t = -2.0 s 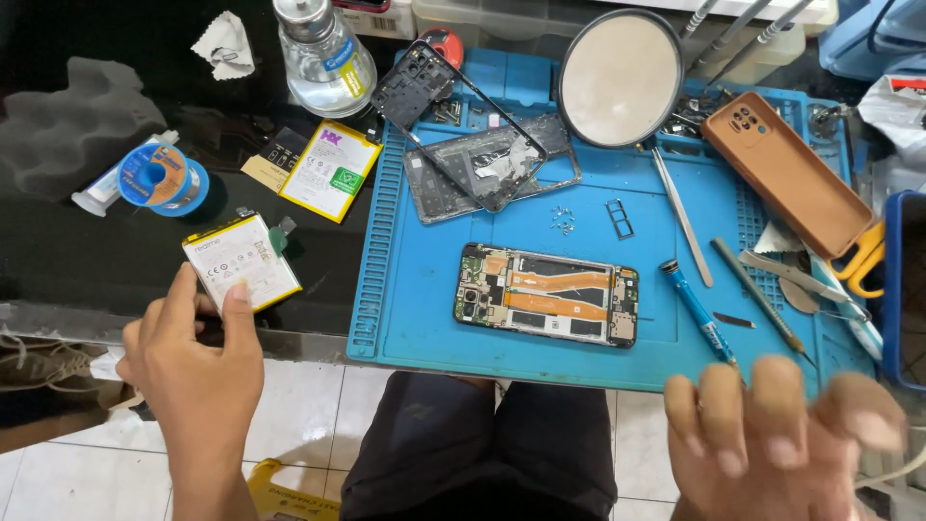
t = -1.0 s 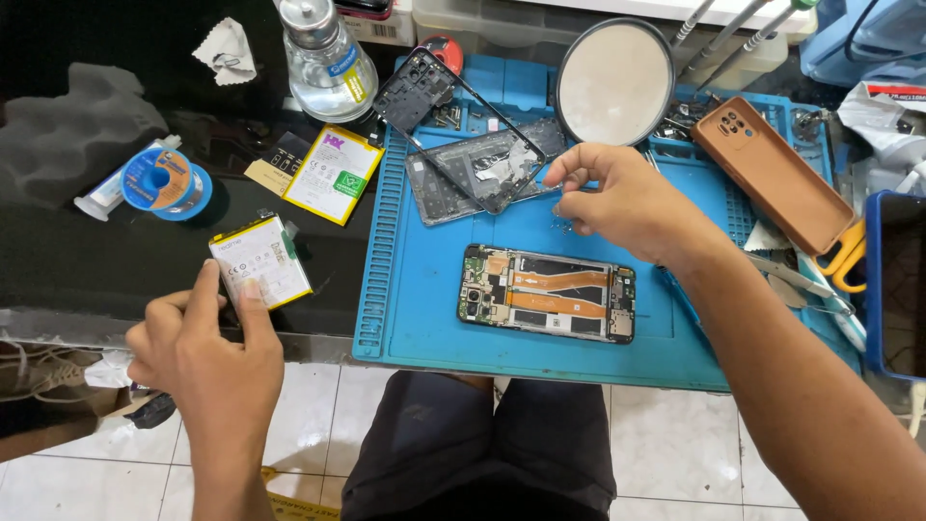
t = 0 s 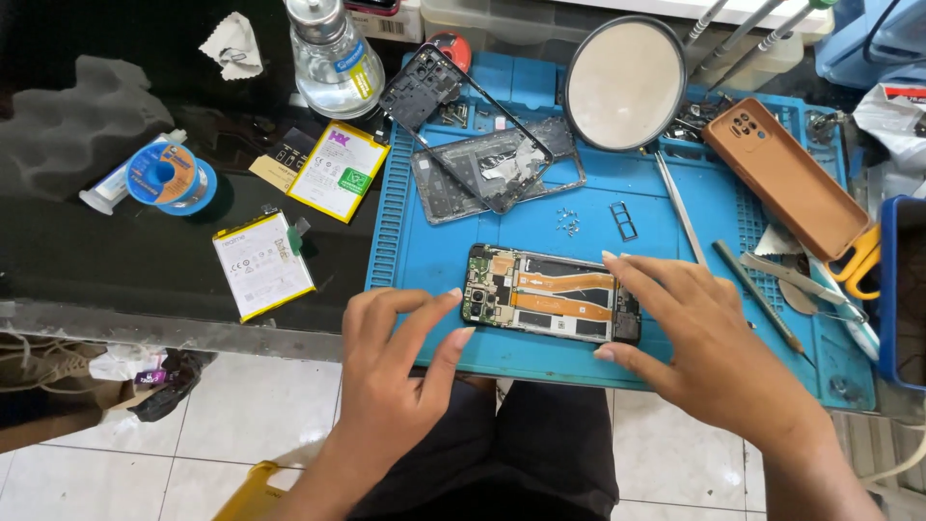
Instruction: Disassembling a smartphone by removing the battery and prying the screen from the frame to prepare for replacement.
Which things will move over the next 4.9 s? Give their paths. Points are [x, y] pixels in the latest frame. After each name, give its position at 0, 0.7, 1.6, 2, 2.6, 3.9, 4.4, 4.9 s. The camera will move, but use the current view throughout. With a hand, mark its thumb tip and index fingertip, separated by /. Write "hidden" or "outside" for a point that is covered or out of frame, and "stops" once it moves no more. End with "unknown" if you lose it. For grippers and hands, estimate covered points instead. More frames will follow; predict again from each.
opened smartphone with orange flex cables: [551, 294] [564, 302] [558, 293] [522, 330] [513, 296] [534, 322] stops
left hand: [462, 333]/[457, 298] [437, 341]/[426, 304] [537, 331]/[470, 248] [546, 350]/[504, 264] [429, 283]/[537, 234] [484, 230]/[572, 272] [497, 227]/[580, 290] [523, 241]/[570, 301]
right hand: [607, 357]/[603, 261] [606, 359]/[607, 279] [624, 355]/[623, 319] [549, 412]/[571, 357] [577, 387]/[584, 336] [553, 421]/[544, 415] [546, 418]/[545, 424] [537, 412]/[549, 422]

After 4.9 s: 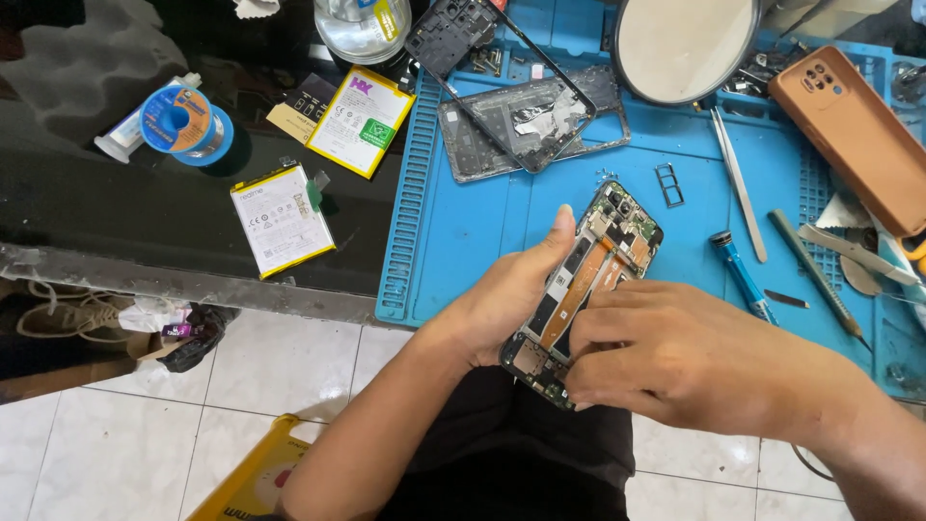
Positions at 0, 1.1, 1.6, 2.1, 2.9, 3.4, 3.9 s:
opened smartphone with orange flex cables: [583, 292] [550, 254] [547, 248] [554, 242] [509, 215] [514, 218] [518, 224]
blue precision screwdriver: [748, 287] [748, 287] [760, 282] [816, 291] [816, 301] stops
left hand: [568, 204]/[612, 273] [484, 205]/[592, 206] [481, 207]/[581, 192] [494, 205]/[578, 187] [512, 227]/[483, 159] [513, 227]/[510, 171] [505, 228]/[516, 175]
right hand: [576, 390]/[587, 400] [596, 378]/[625, 334] [766, 299]/[776, 283] [803, 296]/[842, 267] [603, 288]/[608, 255] [609, 281]/[614, 263] [624, 285]/[619, 282]

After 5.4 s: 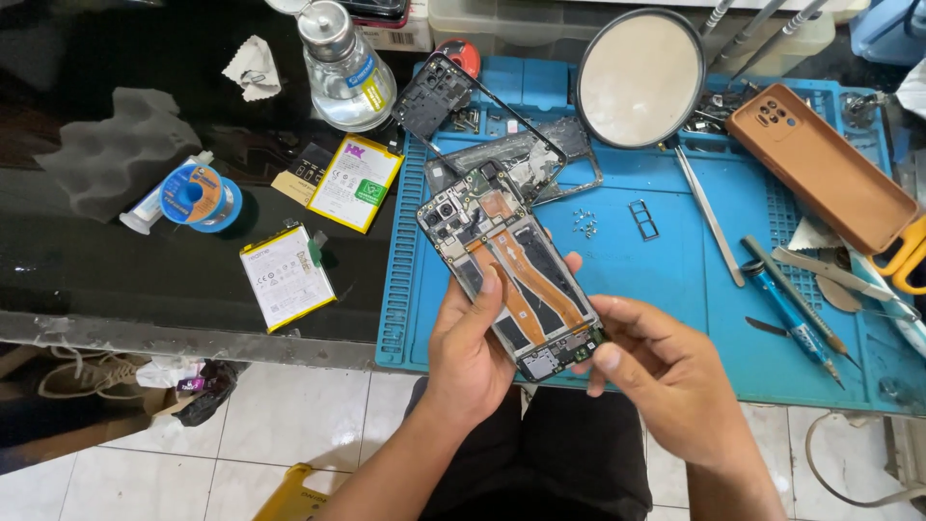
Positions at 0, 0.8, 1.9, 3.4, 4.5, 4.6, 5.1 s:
opened smartphone with orange flex cables: [511, 272] [596, 318] [556, 335] [612, 344] [572, 316] [579, 318] [569, 322]
left hand: [494, 274]/[514, 230] [620, 367]/[677, 321] [515, 466]/[512, 273] [528, 351]/[513, 320] [542, 320]/[590, 315] [557, 318]/[593, 318] [599, 341]/[613, 338]
right hand: [599, 354]/[589, 302] [672, 378]/[670, 335] [644, 371]/[659, 286] [687, 366]/[696, 335] [673, 361]/[703, 333] [669, 356]/[695, 343] [668, 358]/[679, 351]

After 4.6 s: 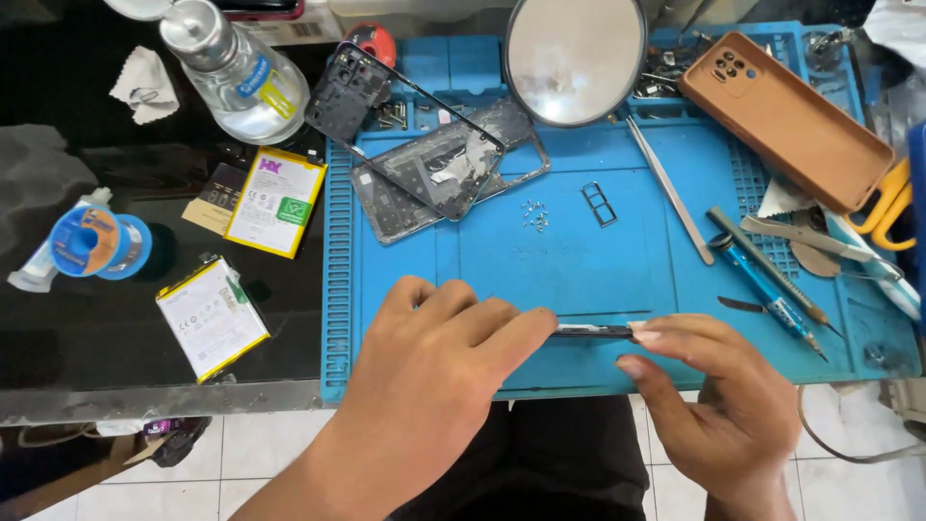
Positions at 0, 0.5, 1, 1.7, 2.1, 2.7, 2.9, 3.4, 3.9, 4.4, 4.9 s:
opened smartphone with orange flex cables: [521, 330] [509, 336] [507, 339] [504, 343] stops
left hand: [492, 336]/[531, 333] [539, 359]/[553, 355] [546, 375]/[550, 364] [563, 376]/[557, 368] [550, 357]/[553, 360] [552, 360]/[557, 366] [549, 362]/[555, 365] [551, 366]/[554, 368] [551, 370]/[560, 372] [560, 375]/[558, 377] [552, 374]/[557, 374]
right hand: [625, 358]/[651, 343] [625, 361]/[634, 354] [623, 373]/[622, 352] [623, 362]/[613, 367] [606, 358]/[594, 371] [611, 367]/[604, 355] [616, 371]/[604, 356] [614, 371]/[600, 362] [618, 377]/[600, 370] [699, 329]/[730, 281] [903, 288]/outside

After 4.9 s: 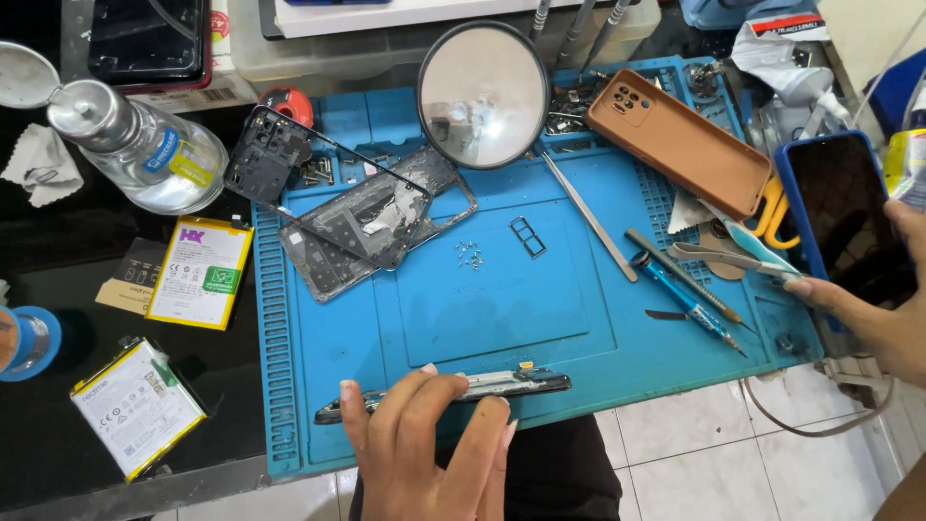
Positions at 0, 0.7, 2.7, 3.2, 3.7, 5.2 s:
thin black plastic prying card: hidden hidden hidden [838, 254] [800, 329] [657, 424]
left hand: [497, 421]/[503, 418] [506, 418]/[508, 423] [505, 409]/[507, 403] [499, 421]/[504, 405] [506, 426]/[508, 414] [513, 410]/[511, 413]
right hand: [802, 283]/[896, 202] [794, 71]/[768, 46] unknown

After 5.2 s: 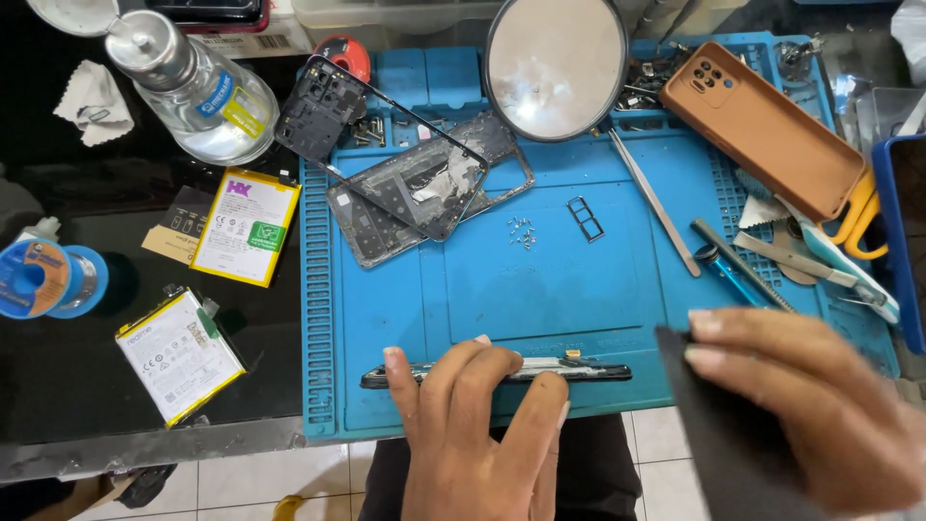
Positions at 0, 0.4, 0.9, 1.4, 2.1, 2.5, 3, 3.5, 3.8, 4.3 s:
thin black plastic prying card: [731, 434] outside outside outside outside [756, 282] [658, 466] [648, 460] stops
left hand: [563, 402]/[560, 404] [554, 397]/[559, 398] [545, 384]/[551, 395] [553, 390]/[553, 408] [551, 399]/[553, 400] [556, 402]/[557, 404] stops
right hand: [675, 436]/[694, 351] [497, 66]/[515, 60] [184, 6]/outside [183, 17]/outside outside/[197, 4] [654, 310]/[671, 276] [656, 472]/[637, 412] [648, 454]/[629, 402] [645, 449]/[624, 403] [641, 464]/[619, 403]

